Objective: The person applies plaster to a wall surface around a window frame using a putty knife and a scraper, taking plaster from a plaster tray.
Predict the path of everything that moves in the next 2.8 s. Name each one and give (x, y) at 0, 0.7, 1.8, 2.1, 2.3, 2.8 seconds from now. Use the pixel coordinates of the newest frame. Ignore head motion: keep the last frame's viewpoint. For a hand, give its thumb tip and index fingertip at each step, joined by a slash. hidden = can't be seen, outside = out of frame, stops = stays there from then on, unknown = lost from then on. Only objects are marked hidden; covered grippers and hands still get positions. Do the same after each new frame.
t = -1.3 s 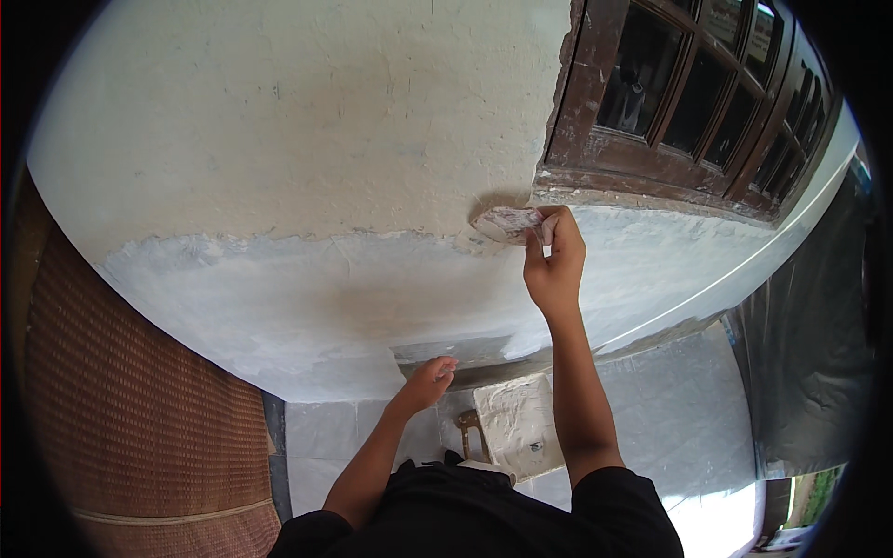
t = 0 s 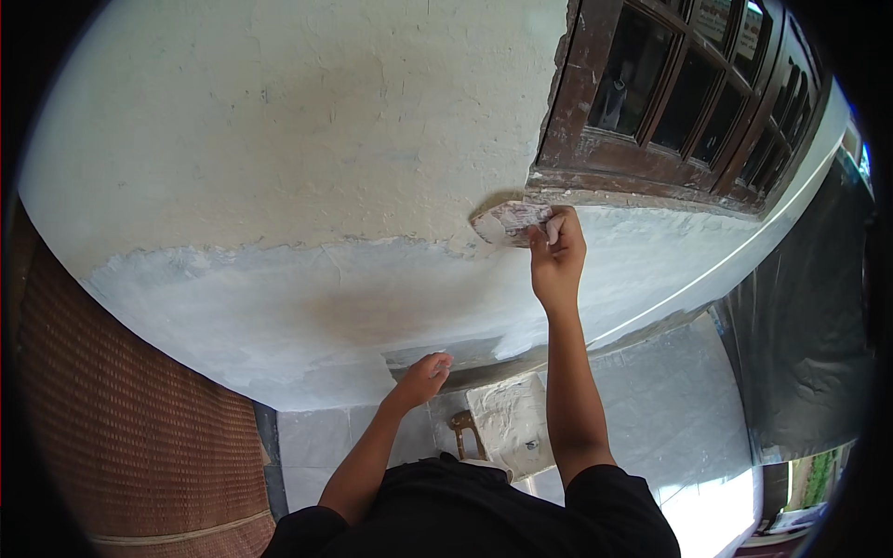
plaster-covered red and white scraper: (513, 223) (542, 220) (535, 231) (565, 248) (555, 291) (548, 382)
left hand: (447, 371)/(449, 359) (459, 350)/(464, 334) (441, 298)/(444, 275) (445, 308)/(447, 283) (461, 336)/(466, 315) (480, 411)/(485, 404)
right hand: (532, 228)/(551, 239) (559, 229)/(576, 239) (554, 238)/(570, 246) (576, 257)/(592, 268) (566, 299)/(585, 304) (557, 385)/(559, 383)

